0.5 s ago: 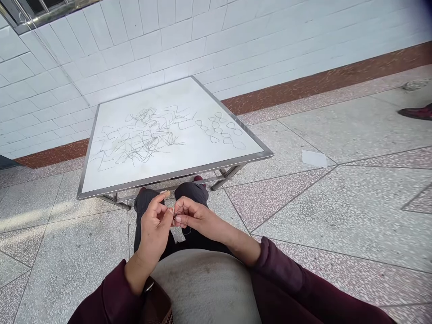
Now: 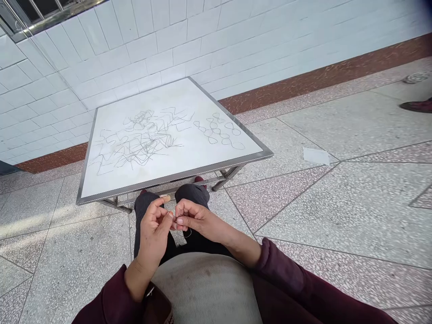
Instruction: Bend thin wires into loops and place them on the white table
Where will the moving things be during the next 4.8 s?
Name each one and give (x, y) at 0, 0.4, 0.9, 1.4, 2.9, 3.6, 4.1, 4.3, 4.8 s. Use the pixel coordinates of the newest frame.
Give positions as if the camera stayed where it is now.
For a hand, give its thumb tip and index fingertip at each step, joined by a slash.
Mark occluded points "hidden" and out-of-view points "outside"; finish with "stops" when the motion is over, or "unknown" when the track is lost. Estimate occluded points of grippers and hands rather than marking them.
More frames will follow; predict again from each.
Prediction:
left hand: (172, 210)/(168, 198) (172, 210)/(168, 201) (171, 211)/(169, 202) (174, 215)/(168, 202) (173, 216)/(168, 201) (173, 216)/(169, 202) (171, 213)/(169, 203) (178, 219)/(171, 203) (177, 224)/(171, 199)
right hand: (177, 218)/(180, 218) (174, 219)/(179, 219) (172, 217)/(176, 218) (173, 213)/(176, 213) (176, 205)/(171, 212) (173, 217)/(170, 210) (171, 219)/(175, 220) stops

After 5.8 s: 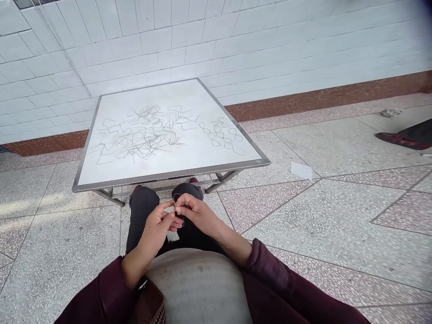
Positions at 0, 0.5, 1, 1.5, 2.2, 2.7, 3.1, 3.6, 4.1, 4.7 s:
thin wire loop: (177, 208) (177, 208) (180, 210) (176, 216) (175, 215) (179, 221) (174, 220) (176, 218) (178, 218) (174, 215)
left hand: (176, 210)/(176, 204) (175, 212)/(175, 205) (175, 219)/(174, 197) (174, 212)/(165, 195) (172, 211)/(162, 194) (182, 220)/(178, 200) (171, 209)/(170, 199) (179, 217)/(171, 201) (181, 221)/(172, 200) (178, 218)/(171, 201)
right hand: (176, 208)/(178, 208) (176, 208)/(179, 208) (177, 207)/(181, 206) (174, 211)/(176, 212) (176, 207)/(169, 205) (183, 205)/(177, 208) (179, 204)/(176, 207) (176, 206)/(174, 210) (177, 206)/(176, 209) (174, 211)/(168, 211)

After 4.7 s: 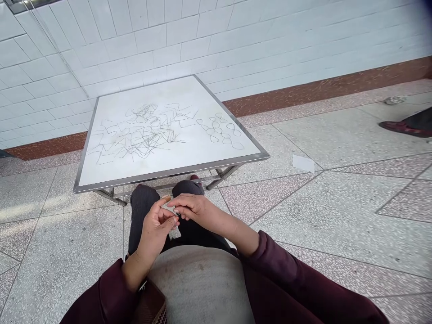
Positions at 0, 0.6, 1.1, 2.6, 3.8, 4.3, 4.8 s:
thin wire loop: (173, 212) (172, 213) (172, 214) (173, 202) (229, 148) stops
left hand: (178, 216)/(170, 199) (176, 214)/(168, 198) (176, 216)/(167, 198) (171, 191)/(157, 180) (165, 200)/(166, 198) (163, 203)/(166, 200) (167, 207)/(170, 204)
right hand: (174, 208)/(168, 208) (172, 207)/(170, 212) (170, 211)/(171, 217) (169, 204)/(172, 200) (228, 149)/(226, 151) (230, 149)/(225, 150) (174, 208)/(181, 211)

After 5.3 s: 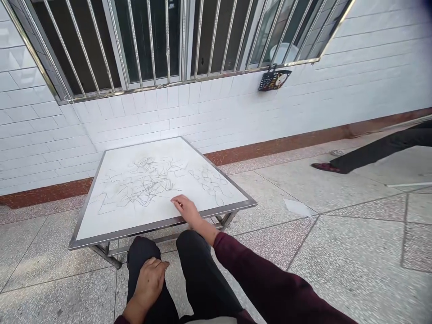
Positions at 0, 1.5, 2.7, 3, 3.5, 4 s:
thin wire piece: hidden (177, 177) (169, 197) (157, 225) (159, 240) (161, 244)
left hand: (163, 268)/(169, 267) (161, 266)/(168, 262) (160, 253)/(163, 249) (131, 221)/(139, 217) (146, 241)/(144, 232) (140, 236)/(148, 233)
right hand: (174, 201)/(171, 202) (176, 179)/(177, 177) (176, 192)/(178, 196) (174, 241)/(169, 245) (174, 235)/(166, 228) (171, 239)/(165, 241)

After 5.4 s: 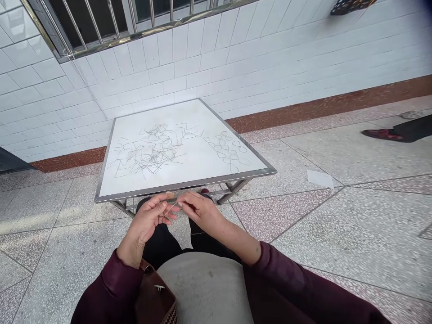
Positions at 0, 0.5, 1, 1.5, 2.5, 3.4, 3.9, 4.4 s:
left hand: (169, 202)/(173, 196) (174, 206)/(174, 195) (175, 203)/(170, 191) (171, 200)/(169, 189) (167, 199)/(163, 189) (173, 208)/(167, 188) (173, 213)/(157, 186) (172, 214)/(155, 188)
right hand: (182, 202)/(177, 206) (182, 203)/(176, 207) (179, 205)/(178, 205) (178, 205)/(176, 205) (182, 205)/(174, 200) (184, 201)/(174, 199) (179, 206)/(175, 207) (171, 211)/(175, 215)

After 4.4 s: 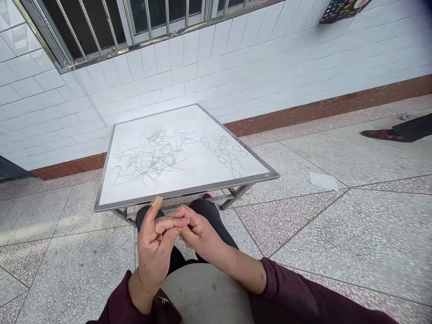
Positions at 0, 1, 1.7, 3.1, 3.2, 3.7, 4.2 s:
thin wire piece: (171, 223) (175, 216) (182, 198) stops
left hand: (175, 226)/(156, 198) (171, 213)/(168, 194) (177, 199)/(170, 177) (173, 196)/(163, 185) (174, 197)/(163, 186) stops
right hand: (173, 222)/(177, 226) (170, 222)/(170, 225) (182, 191)/(184, 198) (182, 189)/(182, 193) (182, 189)/(182, 192) (182, 188)/(182, 193) (183, 189)/(184, 195)

